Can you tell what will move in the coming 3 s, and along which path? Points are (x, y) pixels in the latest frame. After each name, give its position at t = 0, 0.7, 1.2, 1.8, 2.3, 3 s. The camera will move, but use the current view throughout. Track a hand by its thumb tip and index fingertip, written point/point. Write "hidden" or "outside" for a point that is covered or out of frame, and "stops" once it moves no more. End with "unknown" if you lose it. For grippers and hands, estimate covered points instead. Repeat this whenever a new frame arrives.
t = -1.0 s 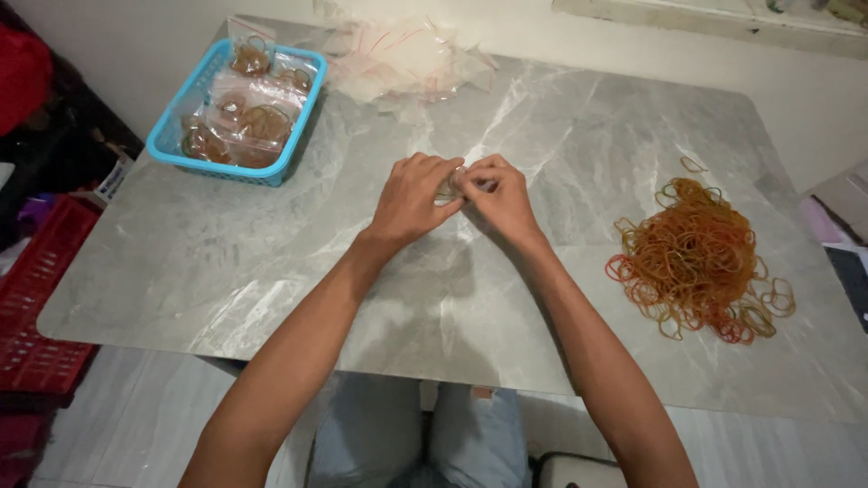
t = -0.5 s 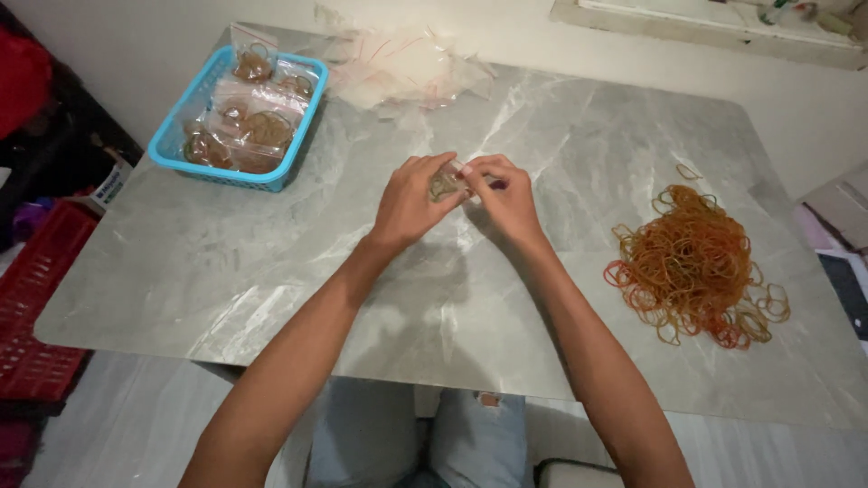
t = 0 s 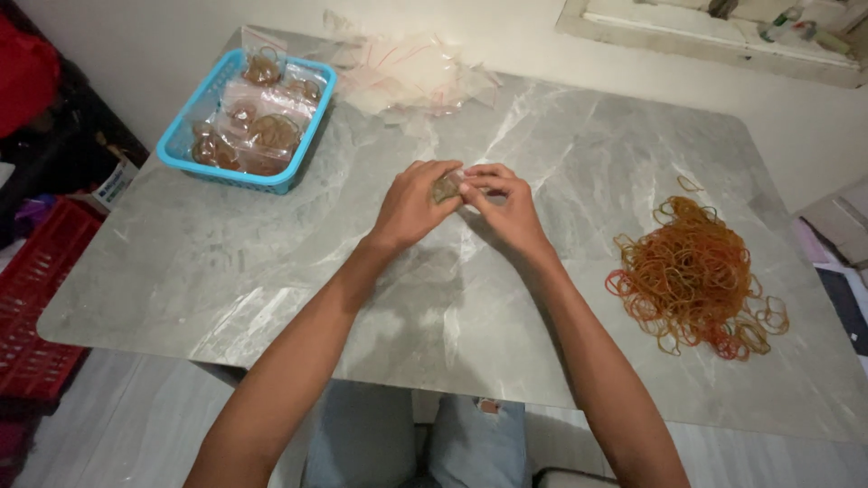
left hand: (459, 200)/(463, 164) (457, 192)/(450, 158) (453, 193)/(450, 158) (452, 192)/(446, 156) (454, 204)/(459, 169) (459, 191)/(452, 160)
right hand: (460, 188)/(459, 185) (480, 208)/(478, 193) (472, 210)/(475, 192) (486, 196)/(484, 192) (470, 198)/(475, 196) (493, 171)/(482, 162)

